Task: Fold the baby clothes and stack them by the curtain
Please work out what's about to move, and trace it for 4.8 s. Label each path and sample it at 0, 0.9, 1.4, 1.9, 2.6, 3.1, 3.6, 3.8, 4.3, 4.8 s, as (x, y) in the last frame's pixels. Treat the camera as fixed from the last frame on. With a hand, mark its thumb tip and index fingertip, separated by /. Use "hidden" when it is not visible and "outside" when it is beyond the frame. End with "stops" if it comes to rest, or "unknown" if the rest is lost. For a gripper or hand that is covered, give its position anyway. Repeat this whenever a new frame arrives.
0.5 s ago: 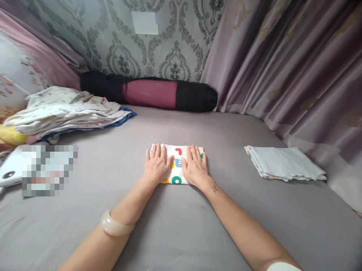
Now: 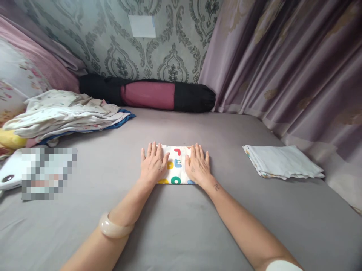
left hand: (167, 155)/(160, 146) (162, 154)/(155, 147) (169, 157)/(164, 147) (146, 138)/(151, 140) (133, 145)/(133, 144) (133, 146)/(132, 145) stops
right hand: (187, 157)/(192, 147) (193, 157)/(199, 148) (188, 158)/(192, 148) (182, 156)/(186, 146) (171, 158)/(176, 148) (167, 159)/(171, 149) (155, 161)/(160, 148) (156, 161)/(161, 148) (149, 162)/(154, 148) (147, 161)/(152, 148)

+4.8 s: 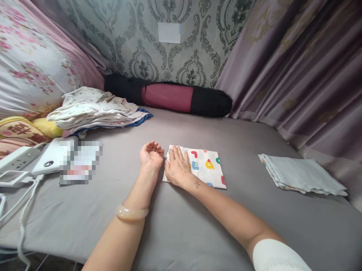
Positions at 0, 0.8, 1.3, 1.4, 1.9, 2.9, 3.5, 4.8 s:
white baby garment with colorful letters: (195, 166) (195, 166) (195, 166) (195, 166) (195, 166) (195, 166) (193, 167) (199, 150)
left hand: (152, 144)/(152, 143) (154, 144)/(154, 143) (158, 145)/(157, 144) (160, 145)/(160, 144) (177, 149)/(177, 151) (186, 158)/(187, 155) (179, 150)/(180, 148) (177, 153)/(186, 151)
right hand: (166, 161)/(170, 149) (178, 159)/(181, 148) (184, 162)/(186, 152) (187, 163)/(189, 152) (194, 164)/(196, 153) (209, 158)/(207, 158) (208, 154)/(207, 152) (219, 163)/(212, 161)

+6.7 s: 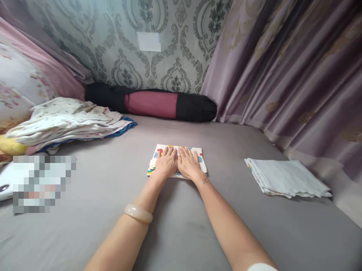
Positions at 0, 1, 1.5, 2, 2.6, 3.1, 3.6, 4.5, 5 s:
left hand: (176, 157)/(177, 151) (175, 154)/(174, 148) (174, 154)/(171, 147) (170, 154)/(164, 147) (165, 154)/(161, 147) (155, 157)/(155, 151) (143, 150)/(143, 149) (136, 151)/(135, 149) (134, 151)/(133, 149)
right hand: (180, 157)/(179, 149) (181, 156)/(182, 147) (183, 156)/(185, 147) (187, 155)/(193, 148) (192, 155)/(197, 147) (189, 156)/(194, 149) (180, 155)/(185, 148) (170, 155)/(175, 147) (158, 155)/(164, 146)

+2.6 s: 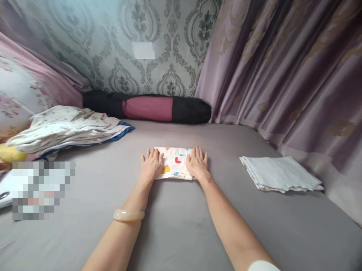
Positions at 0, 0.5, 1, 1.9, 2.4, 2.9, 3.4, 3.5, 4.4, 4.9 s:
left hand: (162, 156)/(158, 150) (152, 159)/(152, 154) (140, 153)/(140, 152) (133, 154)/(132, 152) (132, 154)/(131, 152) (132, 154)/(131, 152) (131, 154)/(130, 152) (132, 154)/(130, 153) (159, 163)/(161, 163) (167, 165)/(167, 160)
right hand: (189, 155)/(193, 148) (185, 157)/(190, 150) (177, 156)/(181, 149) (167, 157)/(172, 149) (156, 157)/(161, 148) (152, 157)/(156, 148) (146, 158)/(152, 149) (147, 157)/(152, 149) (163, 157)/(165, 149) (172, 158)/(175, 150)

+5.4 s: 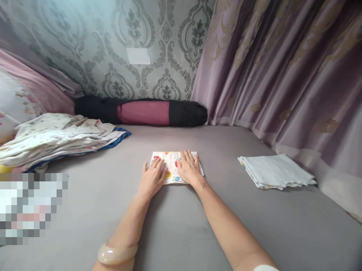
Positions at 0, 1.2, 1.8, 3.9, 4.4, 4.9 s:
white baby garment with colorful letters: (175, 167) (175, 167) (175, 167) (232, 167) (283, 163) (285, 168)
left hand: (165, 169)/(166, 162) (165, 169)/(166, 164) (168, 171)/(170, 166) (221, 157)/(213, 159) (257, 160)/(257, 163) (264, 168)/(260, 169)
right hand: (178, 161)/(181, 152) (185, 159)/(190, 152) (173, 166)/(176, 156) (253, 163)/(258, 166) (300, 156)/(300, 158) (306, 163)/(303, 162)

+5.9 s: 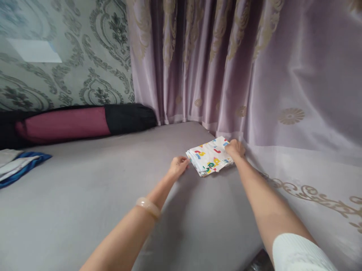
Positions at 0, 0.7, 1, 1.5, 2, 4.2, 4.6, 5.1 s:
cream baby garment with small print: hidden hidden hidden hidden outside outside outside (36, 167)
left hand: (188, 160)/(189, 161) (80, 185)/(81, 178) (75, 187)/(74, 180) (76, 186)/(75, 180) (76, 184)/(76, 179) outside outside outside
right hand: (229, 147)/(229, 146) (217, 144)/(219, 145) (215, 143)/(217, 144) (198, 150)/(203, 147) unknown

